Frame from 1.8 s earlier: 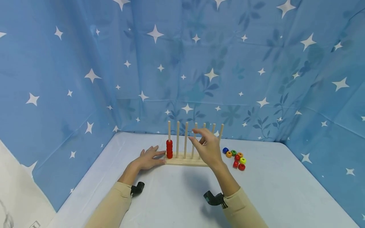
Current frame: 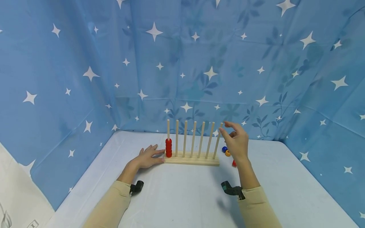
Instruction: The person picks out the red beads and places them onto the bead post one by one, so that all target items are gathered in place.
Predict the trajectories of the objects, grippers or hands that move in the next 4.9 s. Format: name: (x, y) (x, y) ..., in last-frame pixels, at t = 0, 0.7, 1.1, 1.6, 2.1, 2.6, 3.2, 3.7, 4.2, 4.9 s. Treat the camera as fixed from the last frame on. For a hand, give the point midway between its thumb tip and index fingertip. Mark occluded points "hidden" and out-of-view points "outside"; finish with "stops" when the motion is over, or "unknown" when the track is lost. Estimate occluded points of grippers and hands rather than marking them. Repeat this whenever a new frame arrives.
right hand: (224, 126) (232, 128) (235, 131) (238, 135) (238, 142) (239, 146) (239, 151) (238, 155) stops

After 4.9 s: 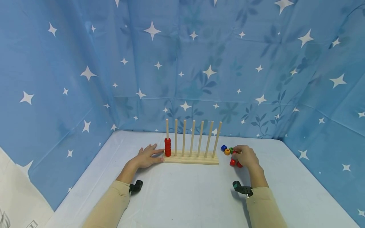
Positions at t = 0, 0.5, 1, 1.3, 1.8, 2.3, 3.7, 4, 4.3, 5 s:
red wooden bead: (235, 153) (237, 141) (235, 135) (235, 131) (236, 126) (236, 123) (212, 126) (205, 128) (201, 129) (190, 126)
right hand: (237, 153) (237, 142) (238, 133) (238, 129) (239, 125) (238, 122) (213, 126) (207, 128) (202, 129) (190, 126)

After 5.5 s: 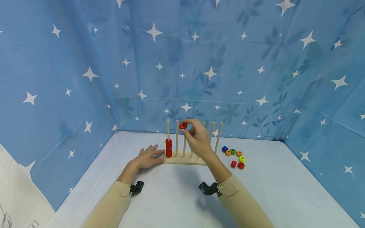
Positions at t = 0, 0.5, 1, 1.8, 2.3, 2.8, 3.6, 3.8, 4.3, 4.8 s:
red wooden bead: (183, 126) (178, 122) (173, 120) (169, 119) (169, 119) (168, 119) (168, 121) (168, 121) (168, 123) (169, 138)
right hand: (184, 127) (179, 123) (174, 120) (170, 119) (169, 119) (169, 119) stops

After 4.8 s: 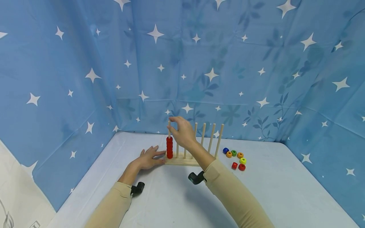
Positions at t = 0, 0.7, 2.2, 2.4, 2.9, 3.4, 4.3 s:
right hand: (170, 123) (173, 120) (188, 132) (192, 132) (198, 130) (208, 128) (224, 125)

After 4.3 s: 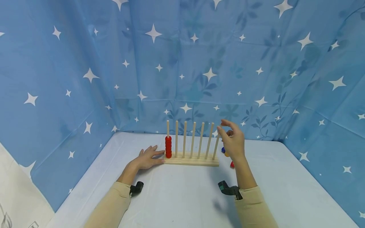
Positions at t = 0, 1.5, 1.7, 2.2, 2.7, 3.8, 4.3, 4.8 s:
right hand: (223, 124) (232, 130) (232, 133) (232, 139) (232, 148) (233, 164) stops

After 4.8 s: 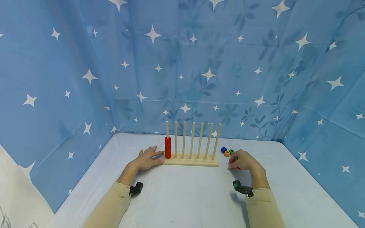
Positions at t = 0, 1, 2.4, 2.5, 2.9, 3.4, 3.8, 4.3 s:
red wooden bead: (231, 164) (230, 151) (226, 130) (223, 130) (215, 131) (210, 132) (204, 133) (197, 132)
right hand: (232, 166) (231, 152) (227, 131) (224, 130) (217, 132) (211, 133) (205, 134) (198, 132)

